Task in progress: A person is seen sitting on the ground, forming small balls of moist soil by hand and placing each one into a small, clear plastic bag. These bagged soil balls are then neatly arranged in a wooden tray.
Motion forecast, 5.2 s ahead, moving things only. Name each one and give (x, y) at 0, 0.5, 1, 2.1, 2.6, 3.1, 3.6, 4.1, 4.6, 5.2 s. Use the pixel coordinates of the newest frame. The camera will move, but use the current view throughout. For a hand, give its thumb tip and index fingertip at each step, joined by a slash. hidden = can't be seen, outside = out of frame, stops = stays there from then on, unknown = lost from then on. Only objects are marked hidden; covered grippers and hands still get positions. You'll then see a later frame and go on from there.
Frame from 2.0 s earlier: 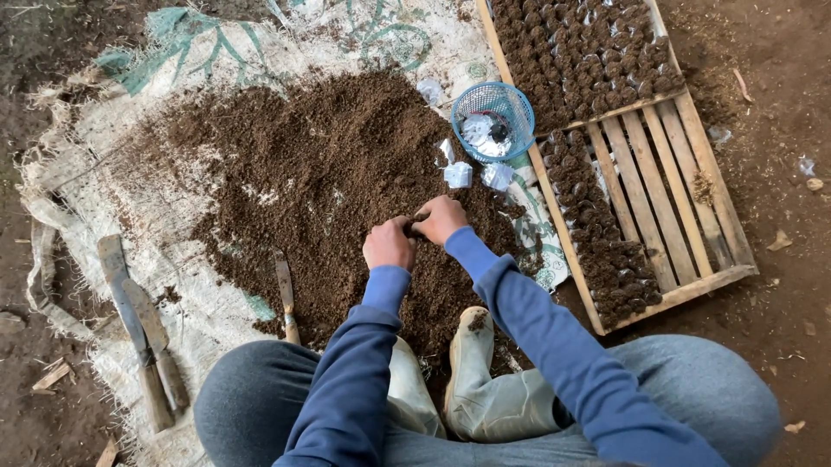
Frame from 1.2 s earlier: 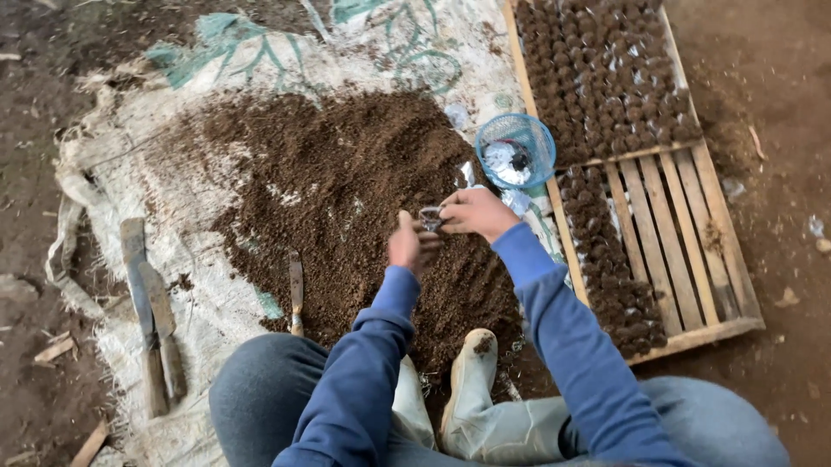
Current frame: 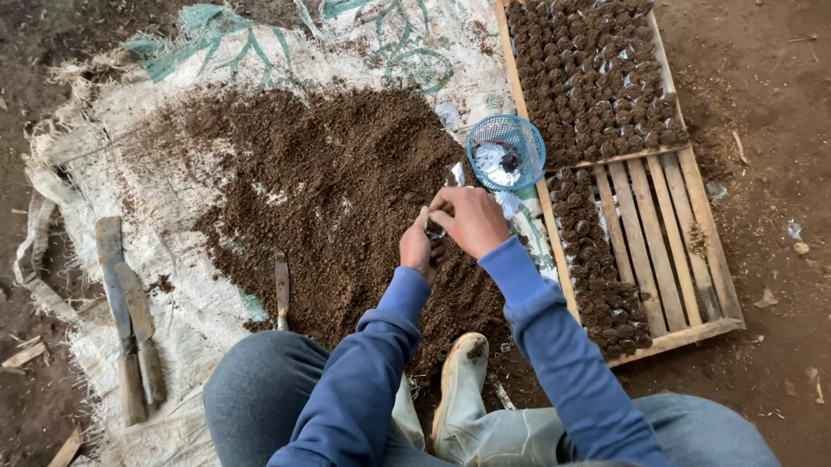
small clear plastic bag for soil: (435, 230) (423, 224) (425, 221) (431, 224) (435, 222) (432, 223) (434, 223) (433, 218) (431, 218) (419, 219)
left hand: (421, 207)/(441, 224) (406, 208)/(432, 217) (407, 207)/(434, 215) (414, 213)/(432, 225) (416, 213)/(438, 226) (415, 209)/(430, 226) (419, 210)/(433, 225) (415, 204)/(438, 217) (409, 201)/(429, 224) (398, 194)/(419, 220)
right hand: (439, 213)/(436, 209) (467, 273)/(488, 271) (445, 335)/(475, 302) (440, 213)/(443, 212) (447, 220)/(439, 203) (451, 207)/(448, 192) (451, 204)/(446, 194) (439, 224)/(436, 219) (442, 214)/(443, 205) (461, 199)/(463, 211)

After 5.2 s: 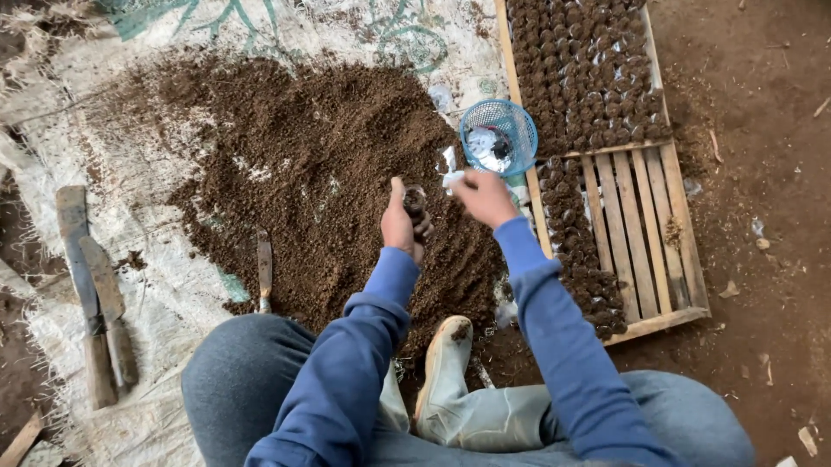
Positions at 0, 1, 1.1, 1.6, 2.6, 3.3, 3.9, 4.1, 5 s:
left hand: (393, 175)/(414, 203) (388, 176)/(413, 206) (384, 179)/(411, 206) (403, 186)/(420, 215) (404, 188)/(426, 212) (407, 187)/(434, 201) (404, 187)/(434, 200) (400, 187)/(431, 201) (393, 183)/(422, 203)
right hand: (453, 184)/(454, 196) (434, 291)/(440, 278) (435, 274)/(443, 267) (439, 195)/(438, 184) (434, 201)/(432, 198) (436, 215)/(435, 209) (435, 220)/(433, 212) (438, 214)/(437, 208) (445, 188)/(435, 185)

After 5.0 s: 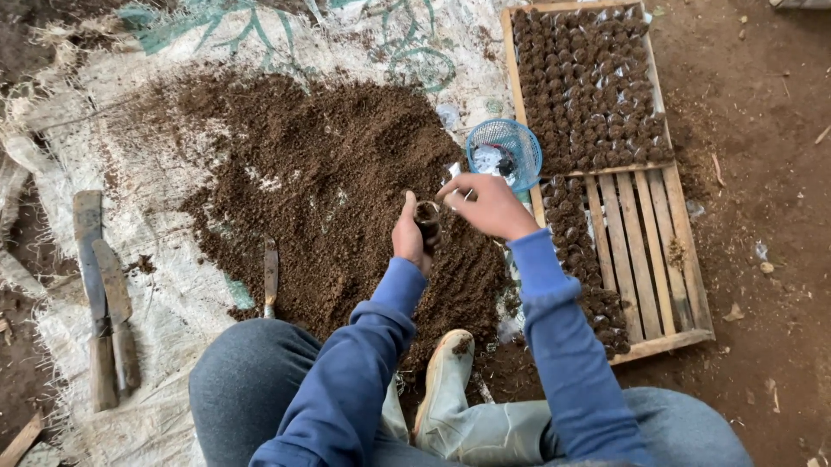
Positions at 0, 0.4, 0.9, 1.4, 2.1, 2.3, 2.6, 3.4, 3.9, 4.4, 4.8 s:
left hand: (405, 194)/(432, 214) (405, 196)/(425, 218) (407, 196)/(427, 218) (407, 197)/(429, 218) (417, 200)/(438, 216) (416, 197)/(436, 212) (416, 201)/(433, 216) (414, 190)/(433, 213) (422, 190)/(439, 209) (417, 186)/(437, 208) (426, 183)/(429, 212)
right hand: (455, 200)/(445, 197) (445, 271)/(465, 257) (427, 306)/(429, 289) (462, 200)/(461, 193) (449, 205)/(439, 194) (457, 201)/(440, 194) (443, 212)/(440, 214) (437, 212)/(440, 210) (439, 217)/(441, 200) (444, 204)/(442, 198) (460, 212)/(464, 214)

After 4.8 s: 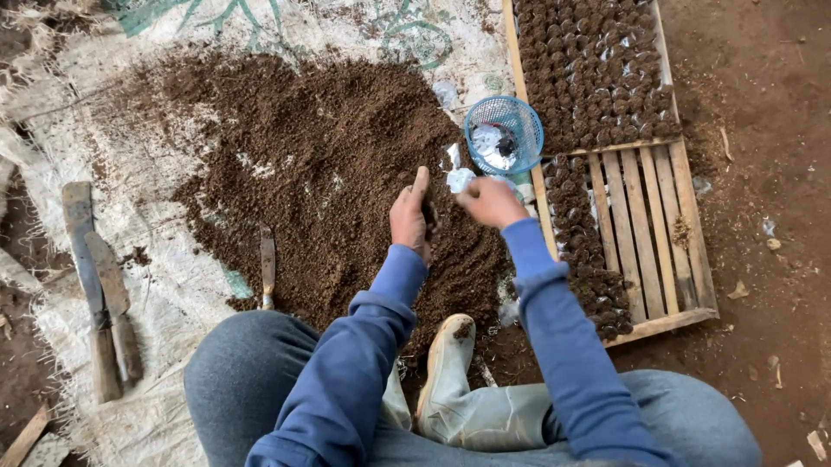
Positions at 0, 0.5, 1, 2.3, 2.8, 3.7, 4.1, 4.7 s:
small clear plastic bag for soil: (428, 210) (425, 204) (422, 206) (434, 200) (438, 199) (645, 267) (622, 271) (625, 268)
left hand: (423, 169)/(428, 199) (394, 171)/(418, 188) (405, 185)/(424, 197) (419, 179)/(442, 179) (410, 166)/(451, 169) (439, 236)/(422, 235) stops
right hand: (461, 197)/(465, 200) (441, 306)/(448, 287) (461, 187)/(457, 182) (454, 192)/(453, 178) (442, 205)/(446, 181) (630, 267)/(640, 261) (611, 268)/(621, 272) (623, 262)/(629, 270)

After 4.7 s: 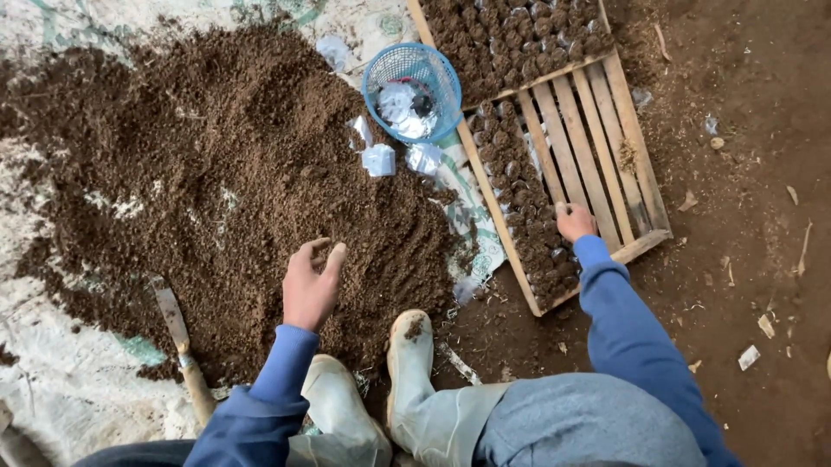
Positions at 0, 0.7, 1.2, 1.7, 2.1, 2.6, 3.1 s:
small clear plastic bag: (464, 289) (464, 289) (464, 289) (467, 288) (494, 240) (404, 233) (363, 240)
left hand: (343, 249)/(328, 245) (340, 248)/(328, 247) (346, 244)/(334, 241) (345, 242)/(333, 238) (362, 232)/(353, 227) (419, 246)/(402, 224) (364, 227)/(362, 220)
right hand: (561, 202)/(569, 205) (570, 207)/(567, 201) (551, 213)/(547, 204) (470, 288)/(466, 279) (488, 228)/(492, 225) (405, 181)/(425, 214) (365, 244)/(365, 200)

